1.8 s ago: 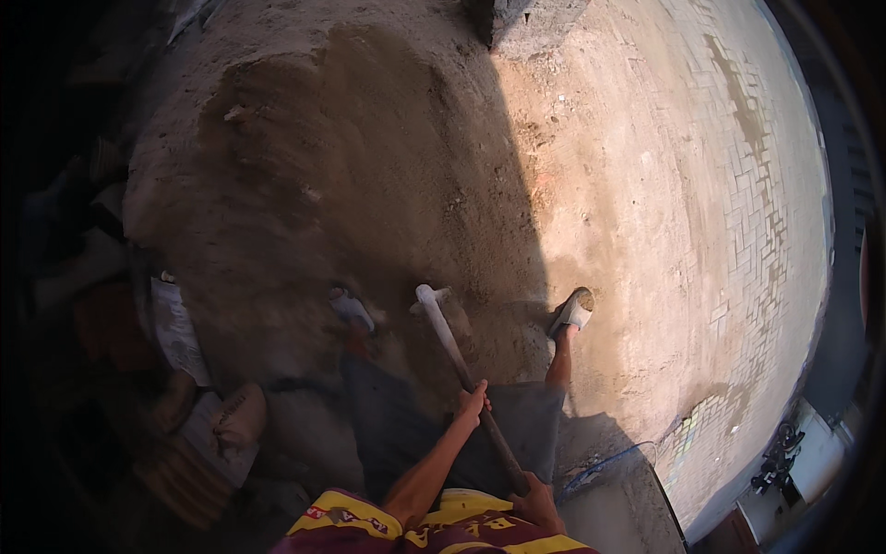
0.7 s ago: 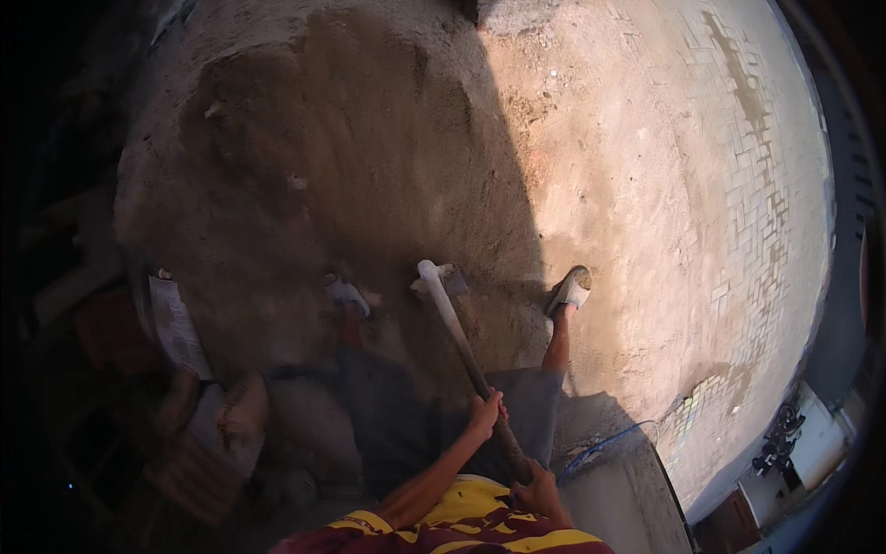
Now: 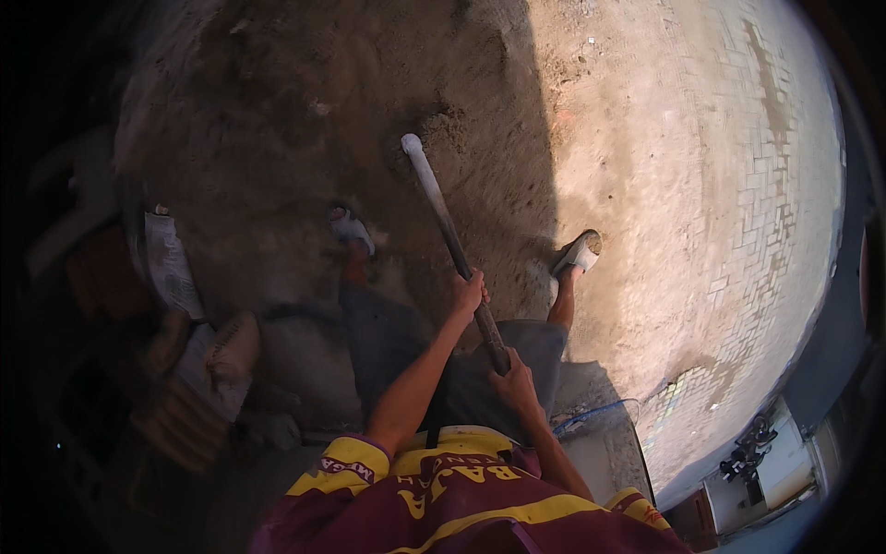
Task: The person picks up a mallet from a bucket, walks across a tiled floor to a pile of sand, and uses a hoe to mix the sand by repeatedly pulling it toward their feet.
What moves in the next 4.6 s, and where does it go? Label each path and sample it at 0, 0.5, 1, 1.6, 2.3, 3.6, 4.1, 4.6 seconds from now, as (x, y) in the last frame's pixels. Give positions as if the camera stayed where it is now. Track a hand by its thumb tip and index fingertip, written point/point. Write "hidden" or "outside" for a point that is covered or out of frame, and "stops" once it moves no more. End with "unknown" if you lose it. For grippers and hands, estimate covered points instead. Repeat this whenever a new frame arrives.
long-handled hoe: (453, 242) (417, 179) (338, 136) (456, 256) (374, 81) outside (424, 171) (463, 217)
left hand: (483, 271)/(479, 275) (466, 247)/(459, 245) (371, 153)/(364, 154) (489, 286)/(484, 287) (398, 97)/(389, 99) (388, 6)/(376, 13) (451, 182)/(450, 188) (489, 246)/(488, 250)
right hand: (493, 371)/(503, 350) (485, 362)/(496, 339) (389, 270)/(396, 257) (508, 405)/(520, 390) (390, 214)/(401, 217) (363, 83)/(377, 94) (461, 311)/(470, 311) (492, 377)/(503, 366)

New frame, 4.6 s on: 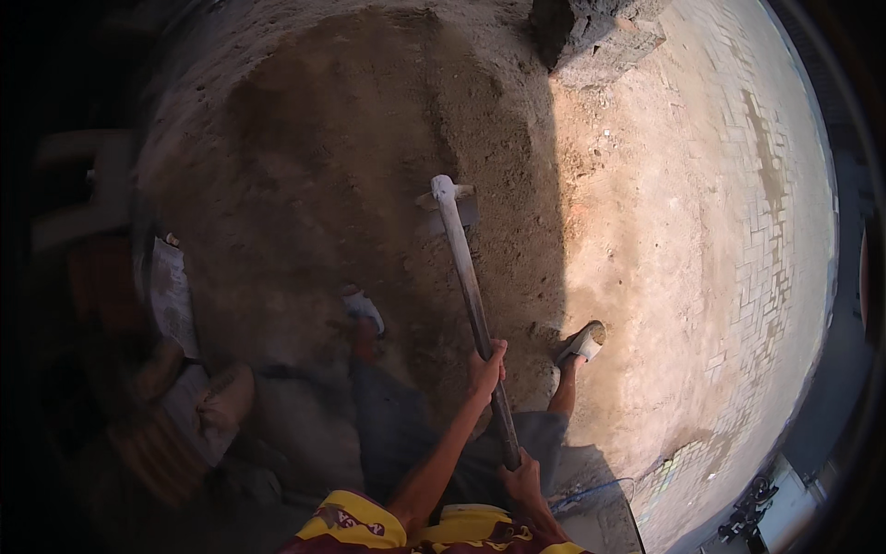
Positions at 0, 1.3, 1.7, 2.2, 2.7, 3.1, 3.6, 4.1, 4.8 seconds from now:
long-handled hoe: (476, 312) (482, 388) (488, 132) (500, 278) (482, 369) (426, 222) (485, 415) (356, 257) (459, 381)
left hand: (500, 342)/(498, 344) (499, 380)/(493, 393) (525, 176)/(512, 175) (515, 280)/(512, 282) (502, 376)/(495, 374) (444, 222)/(441, 228) (506, 421)/(504, 426) (376, 256)/(375, 260) (487, 395)/(486, 399)
right hand: (498, 462)/(509, 452) (521, 501)/(532, 491) (511, 276)/(524, 274) (504, 421)/(510, 420) (530, 500)/(539, 486) (455, 361)/(466, 357) (532, 522)/(541, 514) (425, 387)/(436, 368) (525, 496)/(535, 481)

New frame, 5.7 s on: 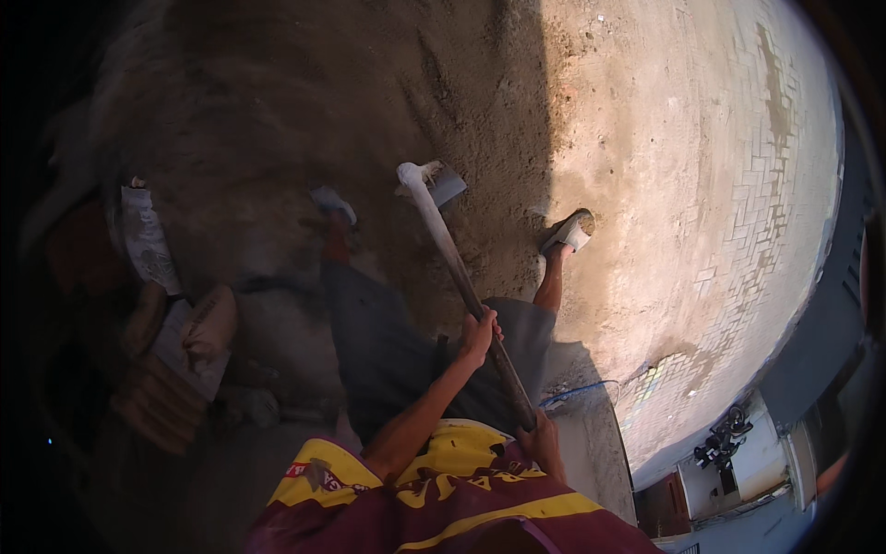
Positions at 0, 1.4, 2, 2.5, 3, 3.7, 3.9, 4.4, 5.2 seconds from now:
long-handled hoe: (467, 288) (497, 97) (473, 235) (411, 70) (479, 296) (471, 10) (482, 84) (487, 263) (444, 208)
left hand: (495, 307)/(490, 310) (515, 109)/(506, 107) (500, 264)/(491, 259) (433, 84)/(430, 89) (501, 318)/(494, 312) (504, 51)/(496, 61) (499, 104)/(494, 113) (503, 269)/(501, 276) (455, 182)/(453, 193)
right hand: (516, 426)/(529, 412) (494, 227)/(505, 229) (510, 391)/(522, 381) (431, 203)/(444, 201) (505, 427)/(515, 418) (471, 100)/(482, 107) (479, 229)/(491, 230) (513, 424)/(526, 414) (480, 348)/(491, 337)

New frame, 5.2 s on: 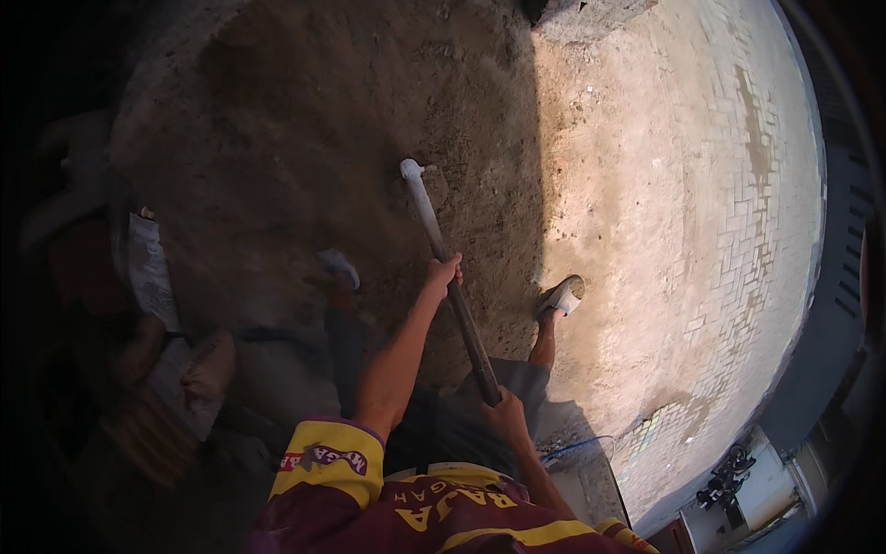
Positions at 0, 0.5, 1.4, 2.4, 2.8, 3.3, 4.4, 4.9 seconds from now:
long-handled hoe: (450, 277) (430, 235) (478, 352) (461, 344) (391, 242) (464, 355) (485, 379) (408, 110)
left hand: (460, 252)/(457, 263) (454, 231)/(448, 230) (508, 388)/(504, 391) (493, 365)/(488, 365) (413, 245)/(411, 251) (498, 382)/(494, 383) (507, 382)/(506, 388) (332, 255)/(347, 234)
right hand: (480, 404)/(490, 394) (481, 388)/(494, 372) (511, 477)/(517, 465) (510, 459)/(519, 446) (438, 358)/(447, 348) (517, 476)/(528, 464) (580, 481)/(591, 470) (468, 347)/(482, 339)

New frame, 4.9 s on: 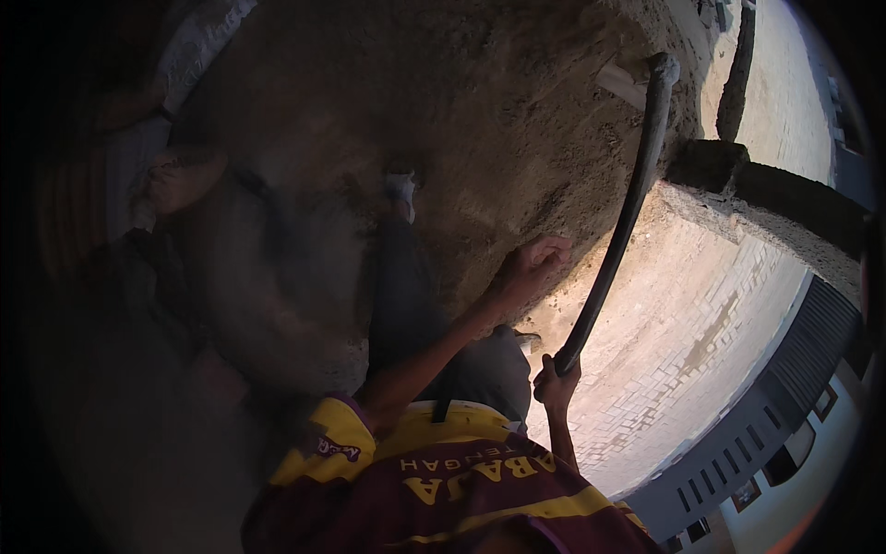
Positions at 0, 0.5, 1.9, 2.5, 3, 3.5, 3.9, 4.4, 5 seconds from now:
long-handled hoe: (633, 208) (554, 149) (308, 42) hidden outside outside (402, 164) outside (452, 80)
left hand: (561, 254)/(564, 243) (266, 315)/(265, 311) (363, 38)/(357, 57) unknown
right hand: (546, 356)/(557, 356) (536, 203)/(540, 210) (146, 236)/(186, 223) outside (338, 39)/(363, 52) (427, 32)/(433, 37) (263, 348)/(299, 351) (378, 148)/(392, 156) (360, 160)/(375, 170)

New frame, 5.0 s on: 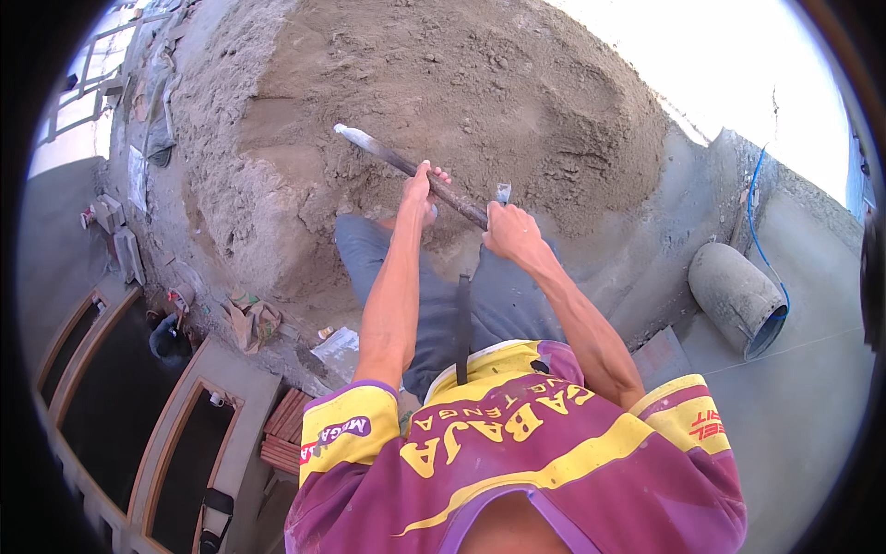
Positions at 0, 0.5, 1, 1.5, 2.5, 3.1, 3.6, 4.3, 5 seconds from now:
long-handled hoe: (413, 170) (564, 206) (293, 116) (466, 130) (354, 101) (512, 200) (471, 126) (315, 89) (594, 182)
left hand: (426, 160)/(433, 167) (571, 189)/(570, 198) (383, 110)/(361, 115) (481, 129)/(484, 135) (439, 128)/(425, 133) (497, 170)/(501, 178) (487, 142)/(487, 147) (355, 80)/(370, 88) (629, 179)/(626, 193)
right hand: (490, 234)/(497, 221) (656, 340)/(667, 321) (463, 190)/(466, 174) (527, 195)/(531, 189) (476, 203)/(478, 190) (594, 298)/(604, 286) (553, 288)/(559, 279) (405, 133)/(422, 124) (694, 300)/(701, 286)

